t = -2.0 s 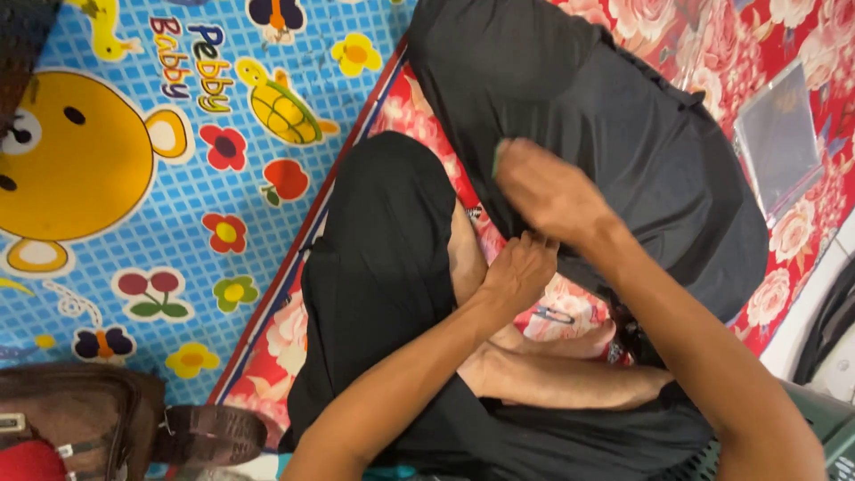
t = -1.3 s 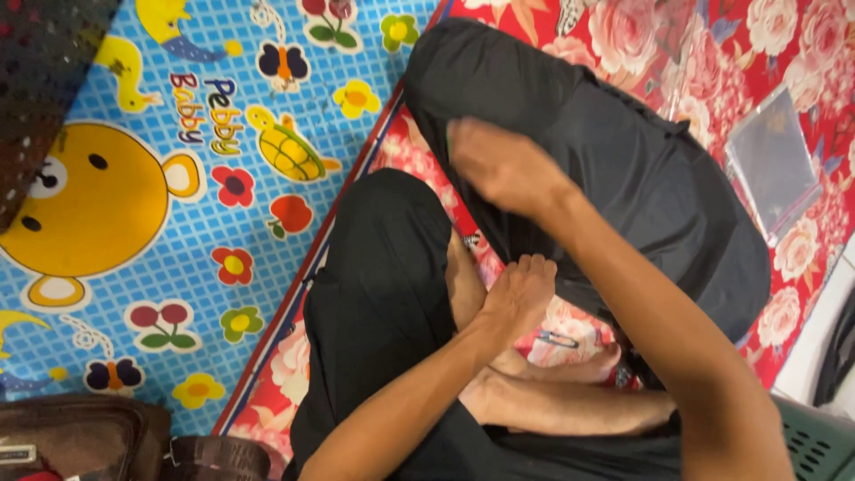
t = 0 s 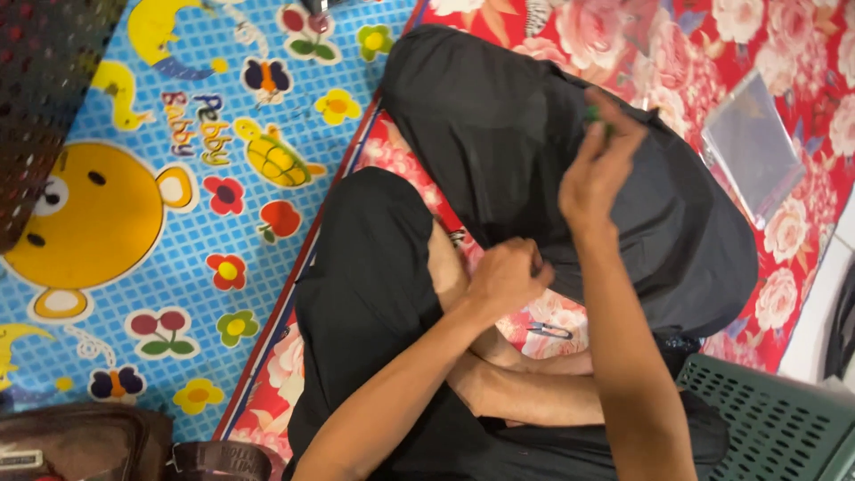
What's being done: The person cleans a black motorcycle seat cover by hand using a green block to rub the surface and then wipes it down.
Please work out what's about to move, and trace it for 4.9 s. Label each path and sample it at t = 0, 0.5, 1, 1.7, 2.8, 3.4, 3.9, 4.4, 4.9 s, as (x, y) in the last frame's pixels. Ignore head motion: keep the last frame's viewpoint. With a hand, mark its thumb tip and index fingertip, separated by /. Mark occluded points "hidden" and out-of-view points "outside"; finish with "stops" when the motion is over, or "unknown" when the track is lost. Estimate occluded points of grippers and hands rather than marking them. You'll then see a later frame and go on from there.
small green block: (593, 118) (604, 140) (611, 146) (614, 142) hidden (386, 98) (390, 84) (406, 84) (370, 75)
left hand: (546, 266)/(535, 267) (396, 128)/(369, 114) (500, 177)/(444, 156) (523, 167)/(467, 135) (546, 231)/(537, 187) (557, 224)/(543, 193) (563, 224)/(551, 193) (565, 225)/(554, 192) (539, 231)/(544, 175)
right hand: (601, 125)/(605, 108) (602, 149)/(607, 132) (612, 152)/(614, 130) (613, 150)/(615, 130) (381, 107)/(387, 114) (391, 120)/(394, 124) (395, 99)/(393, 103) (412, 103)/(407, 101) (399, 93)/(369, 83)

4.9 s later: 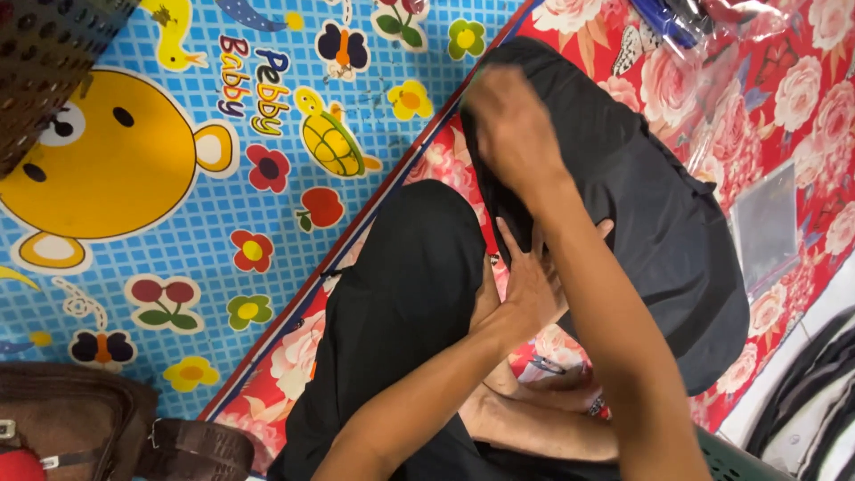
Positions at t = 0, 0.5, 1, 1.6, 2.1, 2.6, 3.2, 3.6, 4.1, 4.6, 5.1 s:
black motorcycle seat cover: (605, 214) (592, 224) (564, 230) (551, 242) (563, 246) (551, 251) (559, 249) (551, 250) (545, 252) (550, 250) (552, 250)
small green block: (470, 84) (731, 281) (746, 355) (720, 157) (722, 116) (689, 104) (717, 126) (716, 119) (705, 108) (733, 137) (713, 142)
left hand: (582, 280)/(608, 230) (535, 96)/(522, 66) (561, 46)/(530, 40) (659, 97)/(648, 91) (689, 83)/(682, 84) (639, 98)/(637, 93) (726, 148)/(664, 161) (681, 122)/(677, 126) (644, 121)/(645, 131) (651, 136)/(647, 124) (689, 123)/(685, 126)
right hand: (494, 111)/(467, 93) (742, 290)/(741, 283) (757, 365)/(751, 357) (720, 157)/(725, 151) (739, 109)/(722, 110) (696, 106)/(685, 104) (725, 128)/(716, 121) (729, 117)/(717, 115) (719, 100)/(695, 107) (740, 142)/(740, 137) (724, 139)/(719, 138)

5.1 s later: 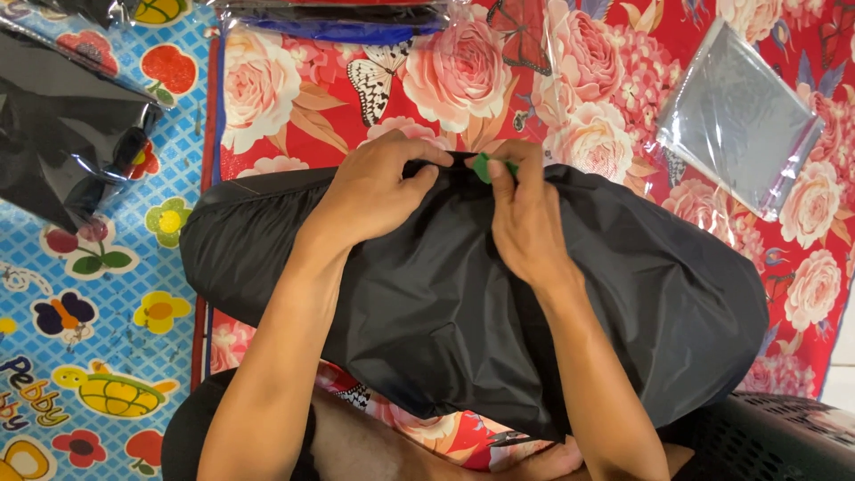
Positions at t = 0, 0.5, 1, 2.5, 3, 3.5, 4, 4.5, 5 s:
black motorcycle seat cover: (473, 294) (478, 293) (489, 296) (480, 286) stops
small green block: (485, 167) (498, 178) (444, 284) (456, 203) (465, 197) (468, 189) (465, 191) (473, 194) (467, 188)
left hand: (436, 168)/(452, 159) (445, 182)/(436, 186) (436, 161)/(427, 174) (460, 170)/(449, 169) stops
right hand: (492, 160)/(494, 155) (513, 172)/(508, 166) (440, 295)/(446, 294) (469, 200)/(461, 202) (469, 189)/(466, 197) (482, 188)/(467, 185) (479, 200)/(462, 190) (490, 208)/(476, 197) (478, 197)/(465, 189)

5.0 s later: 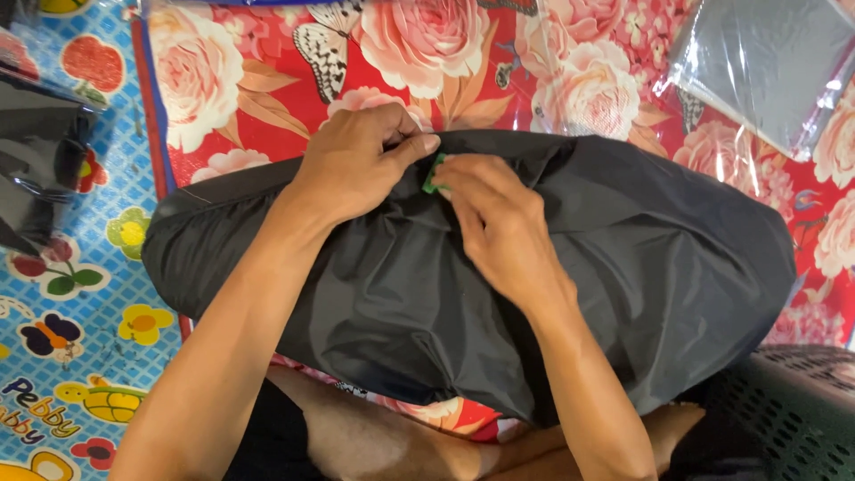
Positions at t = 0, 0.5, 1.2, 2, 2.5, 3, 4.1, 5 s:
small green block: (434, 174) (439, 173) (431, 179) (441, 176) (410, 191) (421, 199) (504, 159) (347, 313)
right hand: (448, 183)/(432, 175) (450, 183)/(435, 173) (443, 189)/(434, 174) (450, 177)/(445, 180) (417, 194)/(410, 201) (417, 210)/(408, 213) (520, 158)/(506, 140) (358, 304)/(351, 290)

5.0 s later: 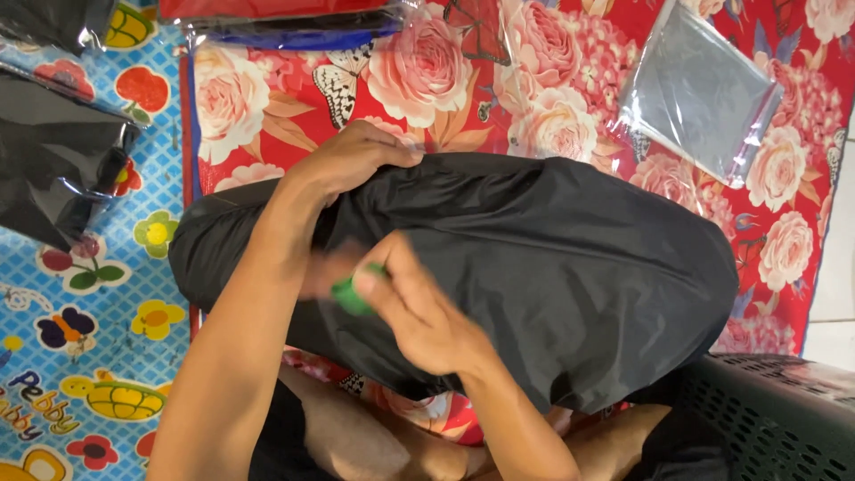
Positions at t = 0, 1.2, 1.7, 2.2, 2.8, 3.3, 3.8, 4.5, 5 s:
black motorcycle seat cover: (457, 274) (460, 281) (457, 281) (460, 278) (478, 277) (467, 279) (466, 280) (457, 279) (453, 280)
small green block: (355, 291) (393, 251) (388, 361) (511, 209) (393, 197) (401, 225) (423, 240) (520, 135) (420, 219)
left hand: (421, 159)/(418, 160) (418, 156)/(414, 155) (415, 152)/(383, 164) (429, 135)/(423, 148) (424, 145)/(420, 147) (420, 143)/(415, 148) (419, 146)/(414, 147) (420, 147)/(411, 153) (419, 148)/(407, 154)
right hand: (366, 282)/(359, 273) (403, 248)/(382, 237) (409, 356)/(399, 348) (525, 203)/(523, 191) (400, 203)/(388, 201) (412, 228)/(400, 227) (427, 223)/(413, 225) (535, 128)/(553, 108) (433, 228)/(422, 221)

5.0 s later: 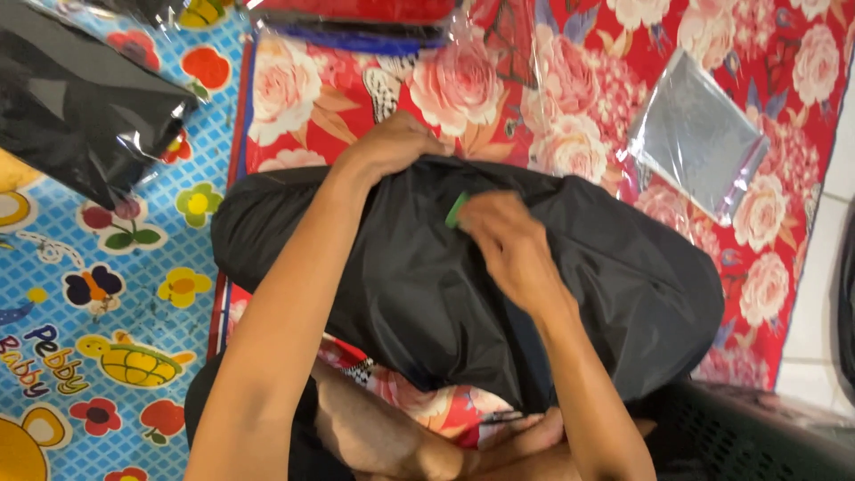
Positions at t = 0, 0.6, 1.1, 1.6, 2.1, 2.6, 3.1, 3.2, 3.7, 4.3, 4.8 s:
black motorcycle seat cover: (468, 278) (472, 276) (472, 277) (471, 273) (473, 288) (462, 293) (447, 291) (451, 291) (453, 288) (497, 289) (512, 296)
small green block: (456, 211) (475, 205) (540, 145) (504, 176) (484, 305) (340, 252) (280, 206) (254, 241) (338, 407) (468, 423) hidden
left hand: (450, 152)/(437, 157) (451, 147)/(437, 155) (456, 148)/(444, 153) (455, 146)/(418, 152) (356, 160)/(315, 185) (314, 164)/(313, 150) (310, 166)/(292, 164) (310, 170)/(298, 161) (311, 175)/(292, 170) (252, 262)/(194, 306) (248, 335)/(248, 331)
right hand: (466, 221)/(457, 213) (487, 208)/(480, 205) (566, 143)/(568, 144) (524, 167)/(522, 171) (505, 298)/(494, 299) (361, 265)/(346, 255) (290, 211)/(280, 202) (272, 265)/(252, 257) (348, 406)/(343, 398) (471, 419)/(468, 417) (472, 420)/(469, 404)

